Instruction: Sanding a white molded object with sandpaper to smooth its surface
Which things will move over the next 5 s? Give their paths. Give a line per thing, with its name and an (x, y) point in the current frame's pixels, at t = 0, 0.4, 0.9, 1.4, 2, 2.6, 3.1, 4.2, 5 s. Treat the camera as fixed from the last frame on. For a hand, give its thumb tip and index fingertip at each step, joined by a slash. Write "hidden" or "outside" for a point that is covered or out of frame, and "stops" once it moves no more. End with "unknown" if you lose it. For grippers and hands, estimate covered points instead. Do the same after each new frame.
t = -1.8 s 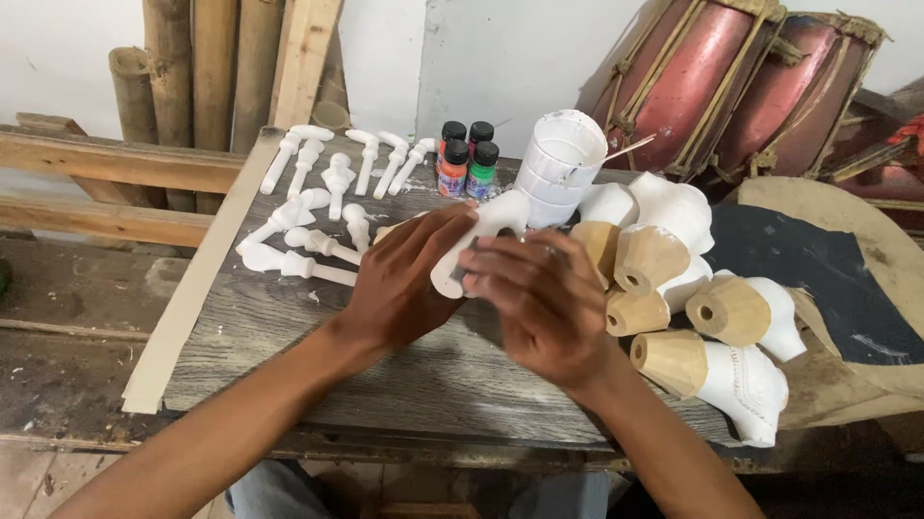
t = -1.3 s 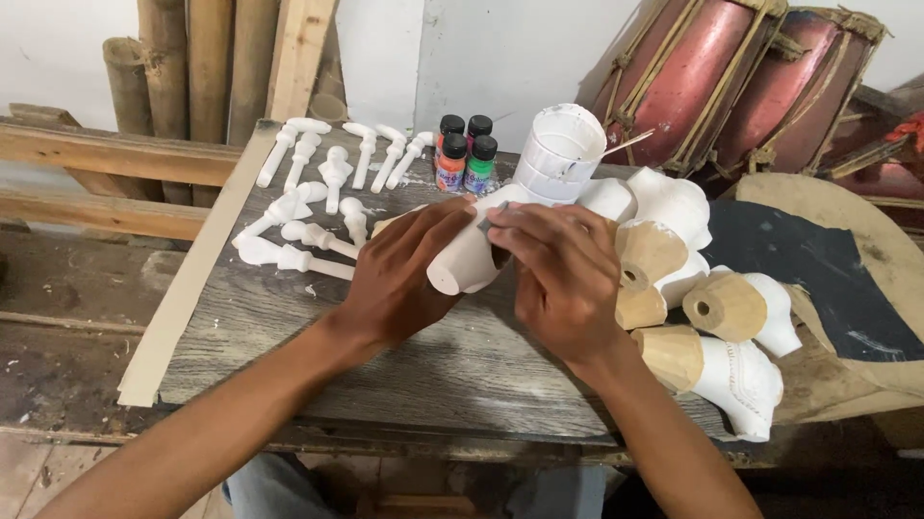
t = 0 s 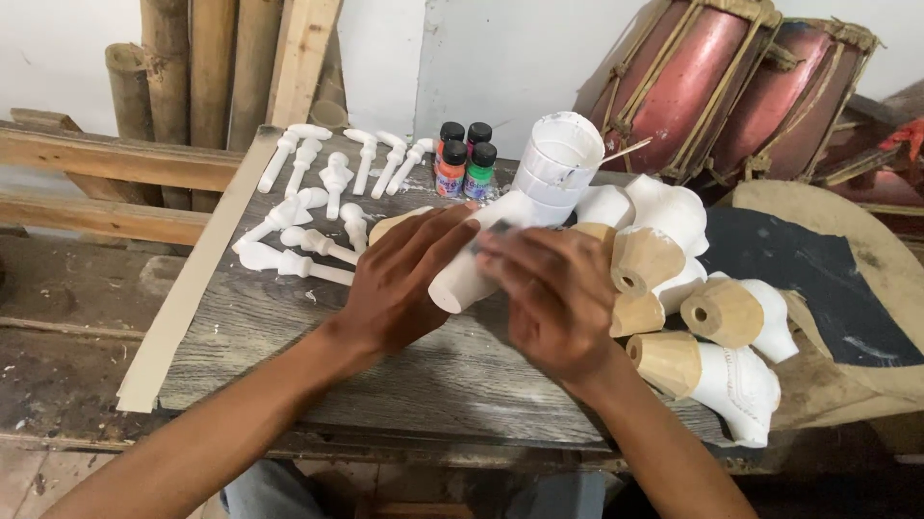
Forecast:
small gray piece of sandpaper: (491, 238) (483, 250) (507, 230) (479, 253) (491, 243) (505, 220) (506, 223) (478, 253) (469, 262)
right hand: (502, 263)/(483, 261) (490, 284)/(471, 284) (521, 250)/(497, 253) (486, 282)/(472, 287) (497, 271)/(482, 277) (524, 238)/(499, 241) (509, 266)/(495, 247) (491, 282)/(472, 286) (465, 292)/(454, 297)

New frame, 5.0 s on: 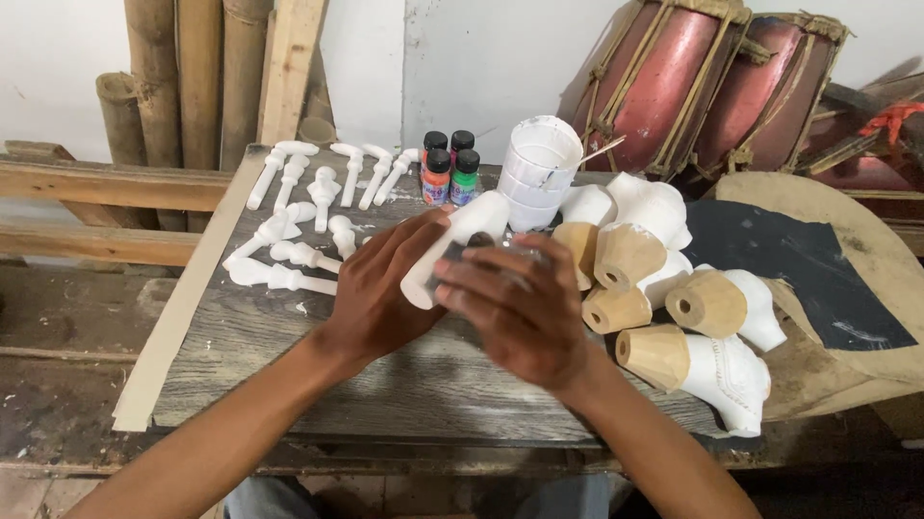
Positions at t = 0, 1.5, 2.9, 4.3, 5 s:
small gray piece of sandpaper: (446, 265) (454, 269) (457, 257) (496, 216) (474, 232)
left hand: (459, 268)/(453, 223) (469, 286)/(444, 237) (461, 279)/(438, 226) stops
right hand: (444, 294)/(433, 300) (466, 289)/(453, 292) (467, 286)/(449, 288) (517, 230)/(497, 226) (492, 266)/(462, 267)

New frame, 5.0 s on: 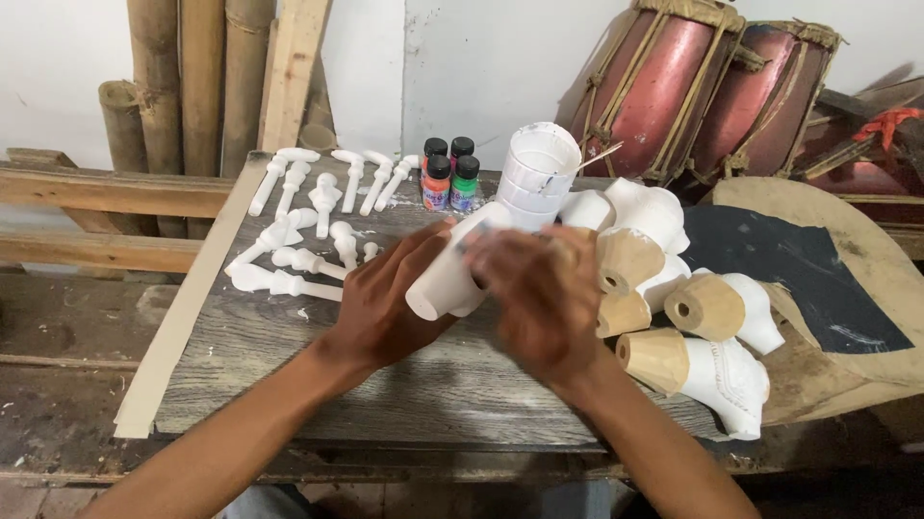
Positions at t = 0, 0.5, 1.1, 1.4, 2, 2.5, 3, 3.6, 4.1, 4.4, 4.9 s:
white wooden puppet torso: (449, 268) (449, 268) (439, 269) (431, 266) (433, 262) (436, 264) (435, 263) (428, 260) (425, 259) (438, 268) (426, 262)
small gray piece of sandpaper: (475, 238) (503, 223) (494, 222) (474, 241) (493, 221) (492, 220) (487, 222) (462, 251) (463, 249) (488, 224) (474, 234)
left hand: (460, 280)/(451, 234) (463, 287)/(445, 235) (461, 296)/(435, 225) (471, 299)/(436, 220) (472, 303)/(417, 217) (482, 304)/(426, 219) (476, 304)/(421, 220) (471, 297)/(426, 224) (478, 295)/(419, 227) (472, 314)/(420, 222) (476, 300)/(428, 217)
right hand: (493, 271)/(464, 272) (522, 229)/(497, 225) (521, 230)/(487, 233) (490, 269)/(463, 267) (518, 232)/(489, 232) (519, 230)/(490, 234) (514, 234)/(484, 239) (494, 278)/(463, 279) (481, 278)/(456, 284) (514, 233)/(488, 236) (495, 253)/(477, 258)

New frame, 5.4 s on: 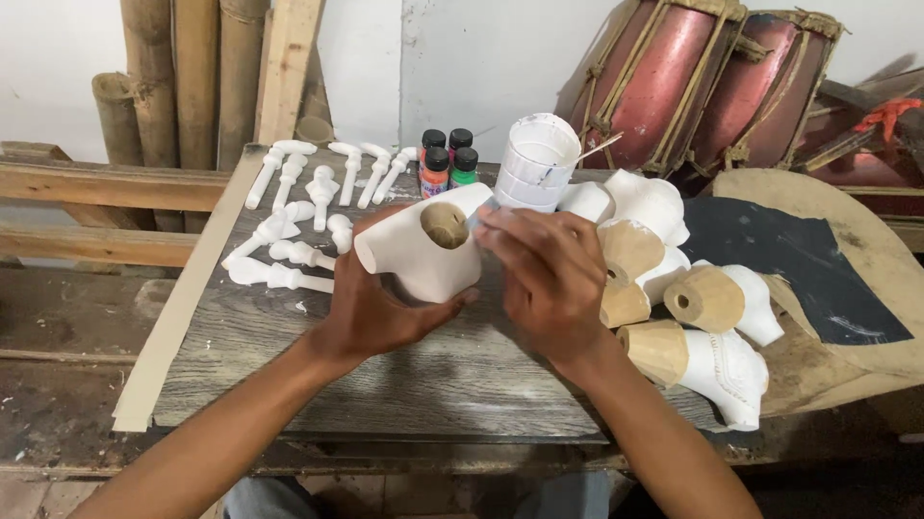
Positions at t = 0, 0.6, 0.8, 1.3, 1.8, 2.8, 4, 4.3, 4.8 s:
small gray piece of sandpaper: (481, 219) (485, 213) (450, 256) (471, 230) (482, 218) (482, 221) (463, 240) (456, 258) (465, 254)
left hand: (471, 283)/(411, 202) (469, 294)/(411, 208) (469, 284)/(405, 204) (473, 289)/(409, 201) (466, 292)/(410, 206) (468, 302)/(432, 215) (467, 287)/(409, 209) (460, 291)/(394, 196) (465, 286)/(442, 228)
right hand: (501, 233)/(481, 241) (507, 228)/(480, 231) (461, 288)/(438, 283) (484, 253)/(468, 260) (503, 244)/(473, 238) (502, 241)/(472, 243) (468, 276)/(452, 273) (463, 293)/(443, 286) (480, 275)/(457, 266)

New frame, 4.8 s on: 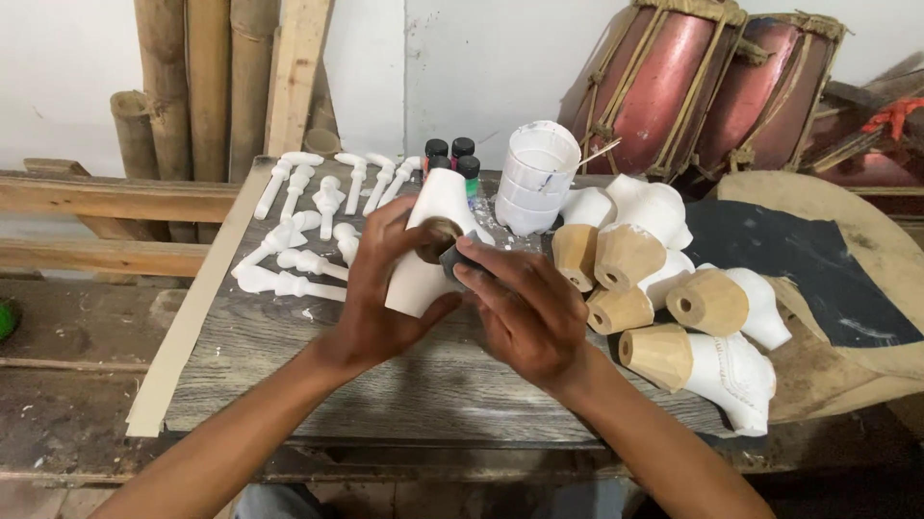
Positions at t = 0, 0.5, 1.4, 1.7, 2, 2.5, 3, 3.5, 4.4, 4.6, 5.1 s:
small gray piece of sandpaper: (461, 259) (437, 284) (446, 258) (429, 279) (414, 299) (442, 273) (429, 286) (487, 226) (463, 255) (491, 220) (491, 218)
left hand: (464, 292)/(440, 235) (460, 276)/(429, 244) (451, 270)/(416, 245) (445, 269)/(412, 243) (450, 270)/(417, 241) (454, 275)/(418, 251) (454, 274)/(423, 248) (453, 272)/(418, 200) (467, 275)/(428, 235) (470, 293)/(423, 233) (475, 303)/(408, 211)
right hand: (475, 280)/(453, 272) (428, 299)/(415, 310) (439, 281)/(436, 282) (431, 313)/(417, 309) (414, 325)/(405, 323) (440, 289)/(423, 297) (434, 308)/(418, 312) (505, 229)/(491, 231) (478, 264)/(451, 265) (510, 233)/(484, 231) (517, 229)/(488, 232)

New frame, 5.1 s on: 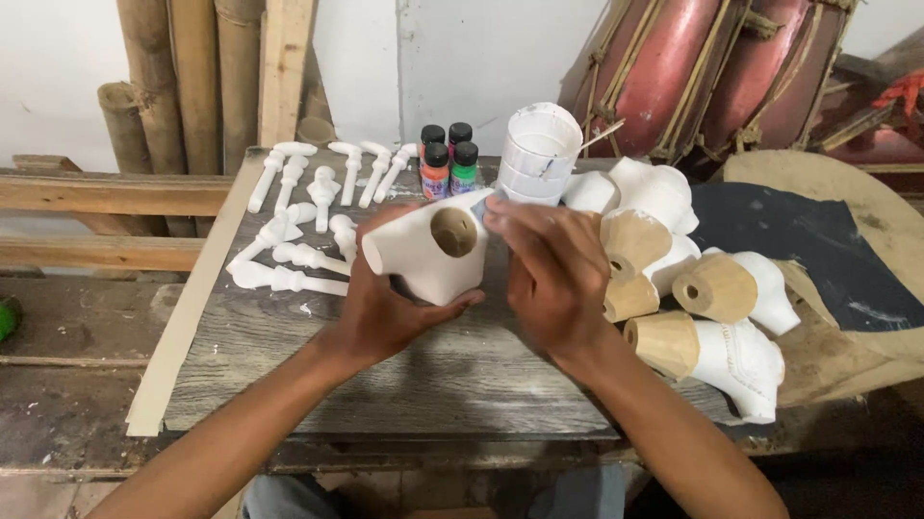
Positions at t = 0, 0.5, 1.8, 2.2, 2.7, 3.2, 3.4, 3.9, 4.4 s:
white wooden puppet torso: (435, 251) (421, 237) (425, 247) (429, 249) (418, 245) (424, 253) (432, 264) (442, 257) (443, 257)
small gray piece of sandpaper: (488, 206) (434, 266) (445, 272) (449, 268) (453, 255) (482, 217) (468, 232) (463, 238) (476, 220)
left hand: (473, 294)/(401, 201) (443, 273)/(400, 200) (461, 288)/(413, 222) (454, 291)/(406, 216) (458, 282)/(392, 204) (472, 284)/(400, 215) (473, 294)/(427, 229) (459, 273)/(439, 225) (464, 270)/(446, 216)
right hand: (515, 218)/(485, 221) (432, 291)/(424, 296) (445, 321)/(431, 306) (455, 318)/(437, 301) (446, 292)/(441, 280) (497, 229)/(482, 230) (484, 247)/(464, 247) (486, 258)/(456, 262) (501, 233)/(481, 235)

